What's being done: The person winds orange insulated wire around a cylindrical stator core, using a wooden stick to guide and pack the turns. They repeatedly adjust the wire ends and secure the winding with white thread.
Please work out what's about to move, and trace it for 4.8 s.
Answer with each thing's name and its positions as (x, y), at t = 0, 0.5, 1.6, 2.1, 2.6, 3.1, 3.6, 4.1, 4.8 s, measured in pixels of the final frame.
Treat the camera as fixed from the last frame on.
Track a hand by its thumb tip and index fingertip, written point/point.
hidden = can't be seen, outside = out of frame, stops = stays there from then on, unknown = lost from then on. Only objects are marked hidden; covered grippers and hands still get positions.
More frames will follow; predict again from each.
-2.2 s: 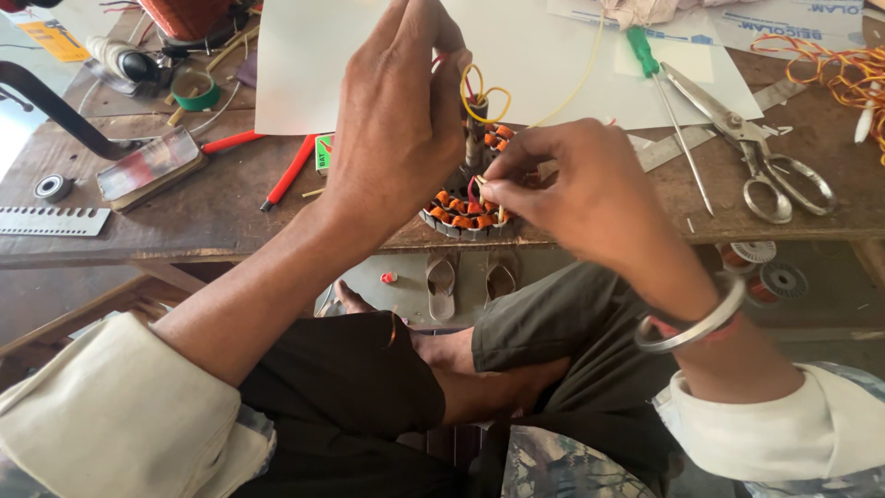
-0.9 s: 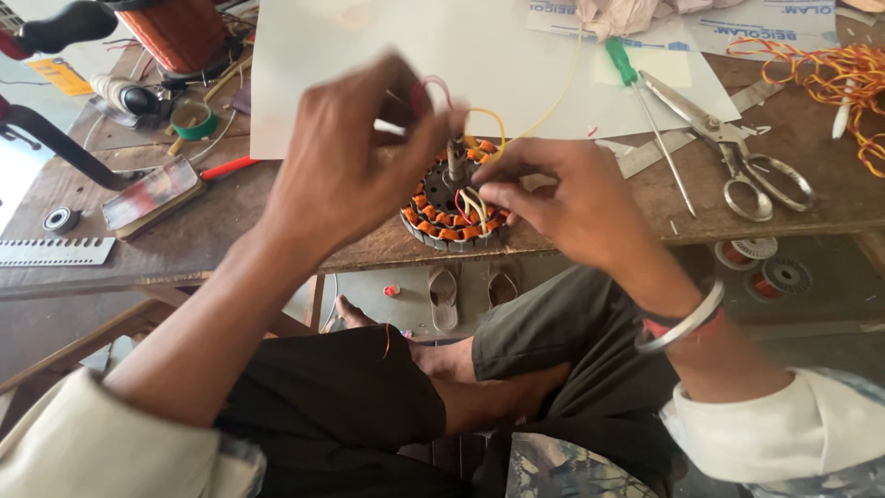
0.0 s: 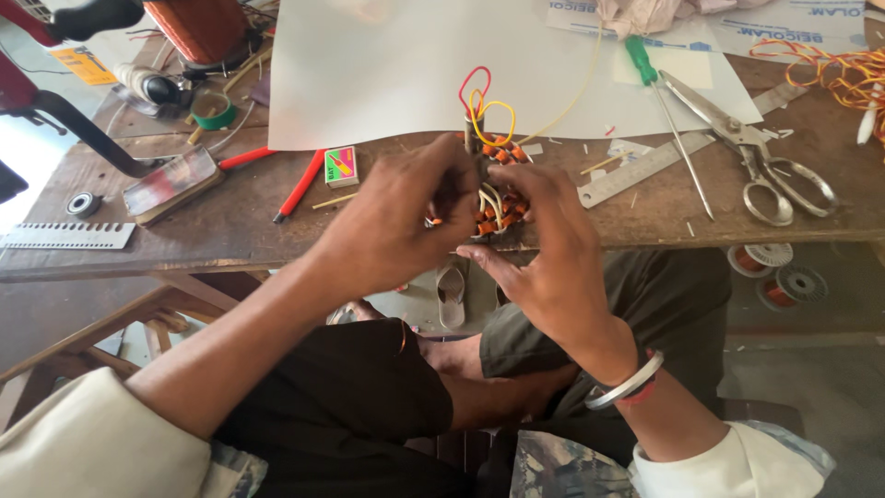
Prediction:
thin wooden stick: (600, 165) (600, 165) (600, 165) (600, 165) (600, 165) (600, 165) (596, 155) (617, 144) (588, 159)
red lead wire: (476, 77) (459, 79) (463, 89) (457, 103) stops
left hand: (469, 202)/(459, 183) (457, 192)/(454, 180) (436, 216)/(464, 201) (443, 217)/(467, 204) (472, 216)/(482, 201) (483, 183)/(484, 175) (507, 182)/(511, 162) (525, 193)/(535, 165) (516, 191)/(534, 162)
right hand: (461, 251)/(499, 169) (468, 237)/(487, 174) (487, 221)/(484, 212) (500, 225)/(495, 217) (517, 225)/(523, 204) (660, 120)/(655, 105) (618, 153)/(603, 133) (605, 159)/(608, 141) (584, 166)/(580, 159)

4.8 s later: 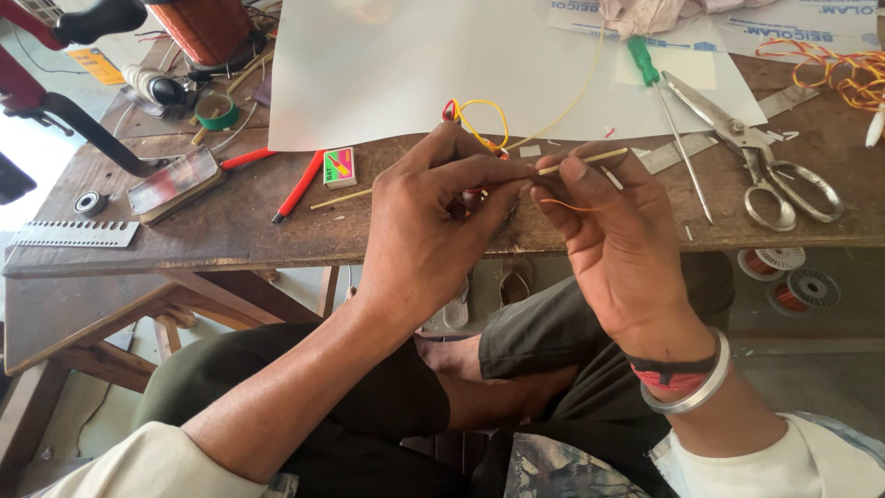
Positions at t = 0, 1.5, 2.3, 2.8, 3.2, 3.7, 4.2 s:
thin wooden stick: (584, 162) (577, 187) (559, 177) (557, 180) (540, 185) (553, 173) (563, 180)
short orange wire piece: (567, 205) hidden (542, 182) (559, 179) (554, 184) (565, 194) (574, 199)
left hand: (512, 193)/(529, 165) (524, 201)/(517, 171) (494, 185)/(512, 155) (499, 199)/(519, 139) (506, 201)/(518, 152) (473, 185)/(492, 163) (489, 180)/(492, 165)
right hand: (582, 168)/(578, 161) (564, 196)/(570, 182) (564, 189)/(545, 179) (569, 183)/(552, 173) (542, 190)/(534, 182) (534, 178)/(534, 180) (536, 172)/(530, 170)

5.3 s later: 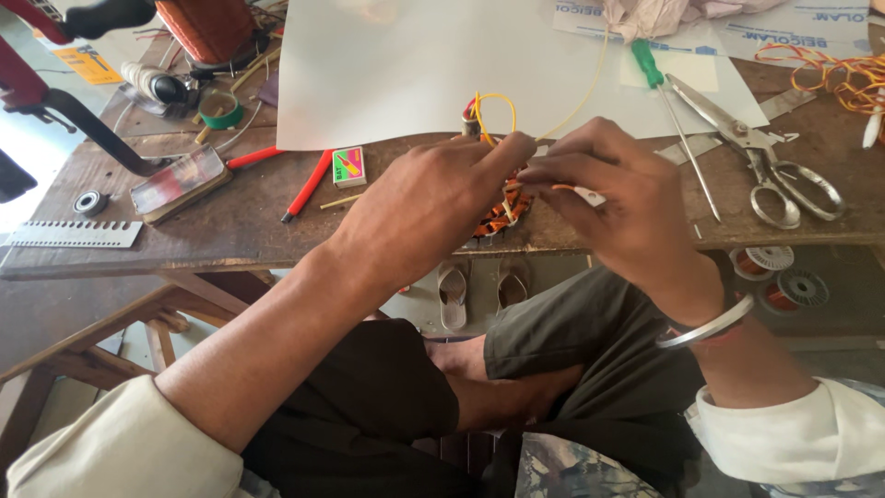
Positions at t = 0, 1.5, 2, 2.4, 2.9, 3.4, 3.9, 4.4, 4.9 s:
thin wooden stick: (556, 187) (538, 198) (538, 196) (521, 197) hidden hidden hidden hidden hidden
left hand: (490, 188)/(500, 160) (498, 195)/(519, 148) (498, 202)/(513, 171) (486, 201)/(497, 179) (446, 129)/(464, 130) (472, 221)/(484, 199) (459, 250)/(476, 207) (481, 257)/(504, 243) (499, 264)/(514, 245)
right hand: (535, 192)/(533, 170) (527, 201)/(534, 193) (554, 201)/(577, 193) (538, 200)/(553, 190) (509, 223)/(499, 202) (500, 189)/(490, 178) (574, 209)/(566, 189) (566, 303)/(556, 287) (568, 290)/(565, 276)

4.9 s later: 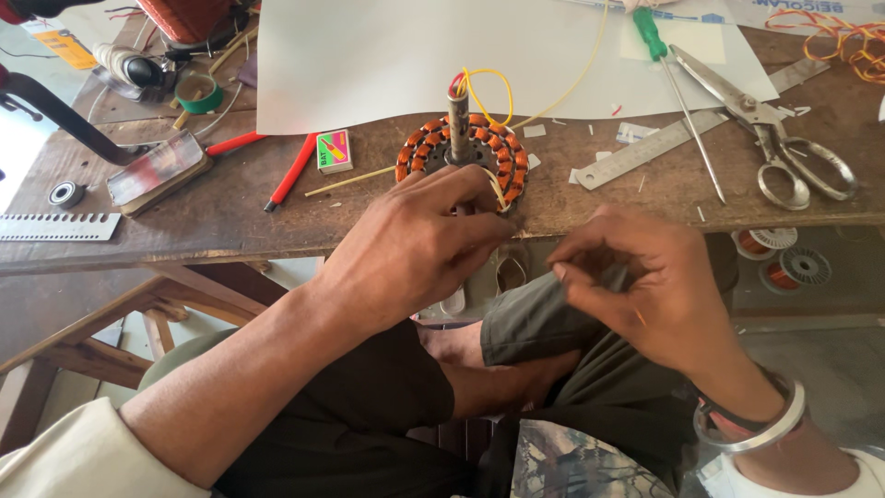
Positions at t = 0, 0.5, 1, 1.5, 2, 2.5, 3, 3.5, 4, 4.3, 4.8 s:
left hand: (492, 252)/(508, 232) (489, 234)/(497, 220) (489, 236)/(495, 218) (482, 234)/(498, 219) (480, 233)/(497, 218) (483, 233)/(499, 221) (486, 232)/(498, 217) (491, 199)/(502, 181) (480, 212)/(506, 198) (488, 207)/(510, 187) (480, 189)/(501, 168)
right hand: (565, 277)/(562, 262) (590, 215)/(587, 204) (520, 233)/(518, 211) (589, 184)/(597, 179) (515, 240)/(515, 219) (632, 171)/(639, 167) (533, 238)/(531, 220) (552, 260)/(551, 248) (553, 234)/(551, 224) (549, 216)/(547, 207) (546, 219)/(547, 210)

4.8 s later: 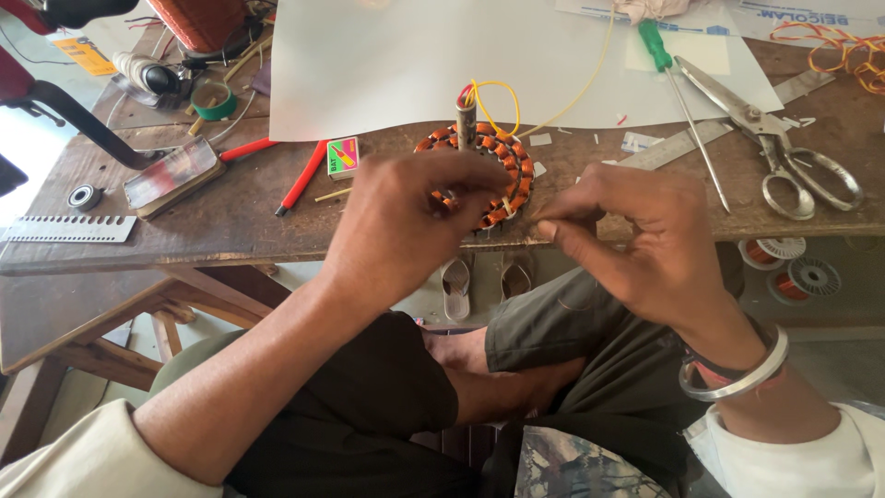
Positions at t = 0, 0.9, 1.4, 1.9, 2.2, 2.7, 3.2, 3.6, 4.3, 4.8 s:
left hand: (486, 196)/(507, 176) (490, 215)/(501, 172) (489, 214)/(487, 174) (493, 223)/(503, 210) (490, 230)/(505, 216) (492, 237)/(507, 222) (496, 211)/(496, 198) (487, 205)/(478, 201) (475, 207)/(491, 200) (487, 172)/(494, 158)
right hand: (551, 225)/(552, 217) (563, 191)/(561, 160) (521, 224)/(522, 205) (524, 212)/(517, 204) (535, 204)/(533, 189) (533, 200)/(527, 180) (527, 225)/(525, 210) (466, 268)/(473, 258) (513, 215)/(517, 205) (518, 228)/(519, 221)

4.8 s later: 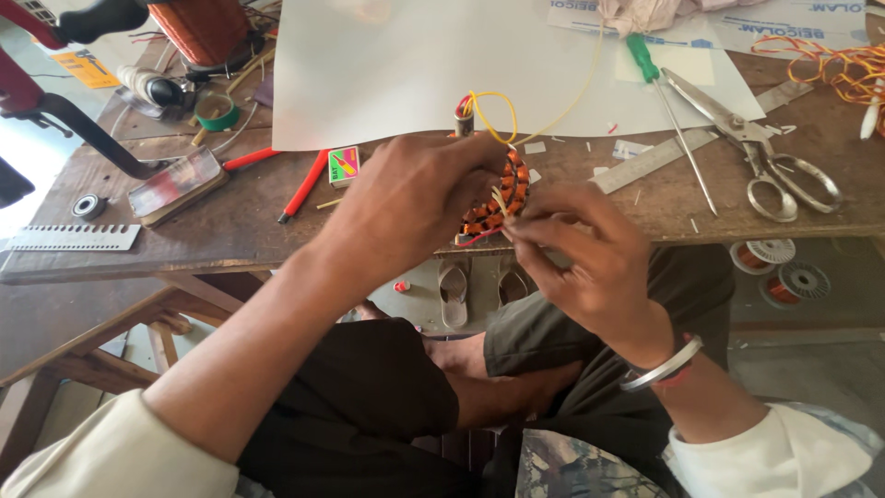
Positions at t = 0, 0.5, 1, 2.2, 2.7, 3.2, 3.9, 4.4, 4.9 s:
left hand: (484, 179)/(491, 166) (522, 187)/(510, 167) (494, 250)/(504, 232) (498, 245)/(510, 230) (500, 243)/(507, 228) (500, 246)/(507, 231) (503, 247)/(510, 233) stops
right hand: (514, 233)/(516, 226) (519, 241)/(523, 227) (521, 238)/(516, 238) (542, 234)/(540, 226) (520, 262)/(521, 248) (518, 266)/(517, 254) (519, 249)/(521, 237) (517, 266)/(518, 252) (533, 248)/(531, 235)

